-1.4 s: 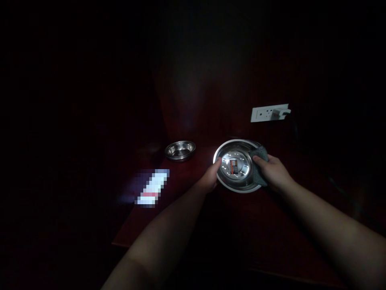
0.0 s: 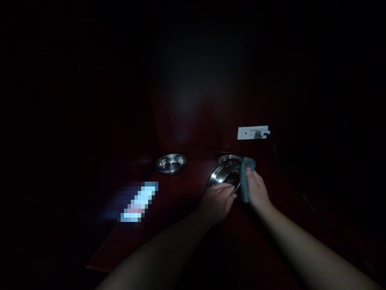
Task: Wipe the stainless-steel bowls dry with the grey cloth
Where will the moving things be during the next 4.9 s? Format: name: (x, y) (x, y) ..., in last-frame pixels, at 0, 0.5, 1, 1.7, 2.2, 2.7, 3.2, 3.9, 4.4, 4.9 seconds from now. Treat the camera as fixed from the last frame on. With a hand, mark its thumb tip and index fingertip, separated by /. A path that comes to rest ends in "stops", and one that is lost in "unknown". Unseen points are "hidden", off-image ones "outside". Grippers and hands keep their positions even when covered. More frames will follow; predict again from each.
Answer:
deep stainless-steel bowl: (227, 176) (235, 183) (219, 180) (214, 179) (214, 178) (222, 176) (224, 190) (226, 188) (225, 185) (219, 177)
grey cloth: (246, 177) (248, 175) (241, 178) (229, 188) (225, 189) (231, 191) (228, 205) (228, 198) (226, 190) (221, 192)
left hand: (234, 197)/(241, 197) (224, 189)/(224, 202) (196, 171)/(204, 178) (197, 174)/(208, 169) (203, 169)/(217, 169) (223, 181)/(227, 177) (225, 181)/(226, 181) (216, 185)/(229, 193) (228, 196)/(231, 176) (222, 182)/(223, 183)
right hand: (246, 168)/(238, 174) (248, 165)/(239, 171) (241, 170)/(233, 173) (222, 191)/(228, 164) (219, 198)/(221, 165) (221, 195)/(226, 162) (228, 204)/(218, 181) (229, 192)/(222, 174) (226, 192)/(220, 170) (221, 194)/(225, 162)

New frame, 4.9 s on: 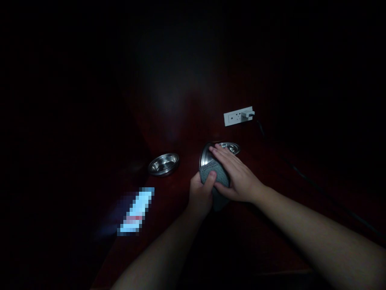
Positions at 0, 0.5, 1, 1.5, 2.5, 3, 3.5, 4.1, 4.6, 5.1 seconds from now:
deep stainless-steel bowl: (211, 167) (197, 158) (204, 167) (208, 169) (219, 174) (219, 178) (216, 170) (213, 170) stops
grey cloth: (215, 180) (209, 164) (212, 168) (217, 165) (227, 169) (229, 177) (225, 162) (223, 160) (222, 158) (222, 161)
left hand: (214, 171)/(216, 171) (213, 170)/(208, 161) (198, 164)/(210, 157) (195, 166)/(208, 159) (196, 170)/(206, 167) (199, 169)/(212, 169) (193, 170)/(199, 168) (191, 169)/(200, 165) stops
right hand: (216, 183)/(213, 150) (216, 174)/(214, 148) (219, 179)/(210, 155) (224, 172)/(214, 159) (231, 164)/(221, 152) (234, 182)/(217, 162) (225, 159)/(230, 152) (228, 159)/(222, 152) (229, 161)/(224, 147) (229, 162)/(221, 149)

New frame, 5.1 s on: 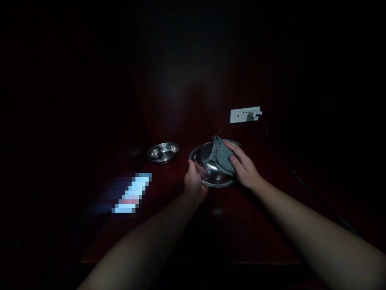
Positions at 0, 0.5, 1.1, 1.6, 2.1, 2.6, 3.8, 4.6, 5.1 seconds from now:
deep stainless-steel bowl: (212, 164) (215, 169) (215, 168) (214, 166) (212, 165) (214, 166) (215, 165) (216, 167) (217, 171)
left hand: (191, 161)/(201, 157) (194, 162)/(203, 160) (194, 161)/(205, 158) (193, 159)/(204, 157) (193, 158)/(205, 157) (196, 156)/(208, 157) (199, 161)/(207, 162) (196, 165)/(198, 167) (196, 162)/(202, 159)
right hand: (231, 158)/(224, 145) (228, 154)/(226, 149) (230, 153)/(233, 151) (229, 154)/(228, 154) (226, 156)/(225, 151) (227, 156)/(225, 149) (229, 153)/(232, 156) (235, 152)/(230, 156) (229, 153)/(228, 157)

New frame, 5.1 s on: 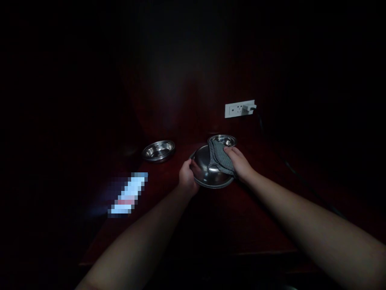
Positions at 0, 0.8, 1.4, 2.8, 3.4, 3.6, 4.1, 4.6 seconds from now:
deep stainless-steel bowl: (213, 167) (207, 160) (212, 162) (212, 159) stops
left hand: (192, 159)/(198, 155) (228, 178)/(227, 168) (208, 162)/(209, 154) (224, 174)/(222, 160) (228, 177)/(223, 159) (230, 181)/(224, 159) (226, 175)/(219, 156) (231, 182)/(227, 160)
right hand: (224, 147)/(224, 152) (231, 144)/(224, 151) (223, 150)/(222, 147) (215, 164)/(214, 143) (215, 162)/(217, 144) (215, 164)/(216, 144) (215, 164)/(216, 144) (216, 162)/(218, 141)

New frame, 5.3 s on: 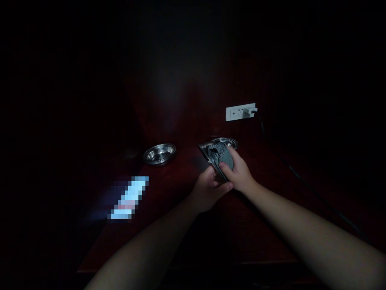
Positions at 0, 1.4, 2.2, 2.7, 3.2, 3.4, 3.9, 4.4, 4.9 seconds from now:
left hand: (233, 186)/(229, 165) (237, 188)/(236, 166) (231, 176)/(237, 175) (222, 167)/(230, 164) (228, 171)/(232, 162) (233, 178)/(236, 165) (231, 187)/(234, 170) (229, 185)/(228, 164) (222, 179)/(219, 157)
right hand: (219, 164)/(220, 146) (224, 158)/(224, 146) (224, 158)/(222, 150) (222, 162)/(224, 145) (223, 158)/(220, 152) (224, 158)/(220, 150) (230, 158)/(222, 143) (224, 158)/(221, 141) (216, 165)/(217, 142)

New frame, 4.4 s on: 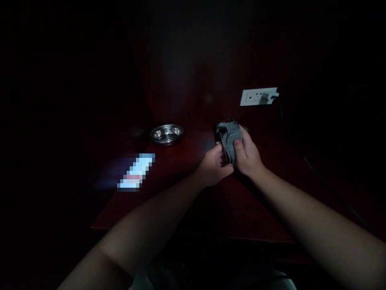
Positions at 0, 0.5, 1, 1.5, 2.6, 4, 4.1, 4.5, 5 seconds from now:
grey cloth: (232, 139) (227, 143) (230, 140) (233, 140) (239, 137) (240, 133) (240, 133) (239, 134) (236, 139)
left hand: (237, 169)/(238, 148) (230, 162)/(230, 140) (237, 162)/(234, 142) (240, 169)/(238, 142) (240, 171)/(244, 153) (237, 175)/(243, 157) (237, 175)/(243, 158) (237, 174)/(245, 157) (242, 174)/(243, 149)
right hand: (236, 142)/(234, 123) (225, 148)/(230, 124) (230, 146)/(233, 124) (234, 145)/(234, 126) (239, 149)/(236, 125) (245, 143)/(234, 128) (244, 142)/(235, 128) (236, 143)/(237, 126) (232, 144)/(236, 126)

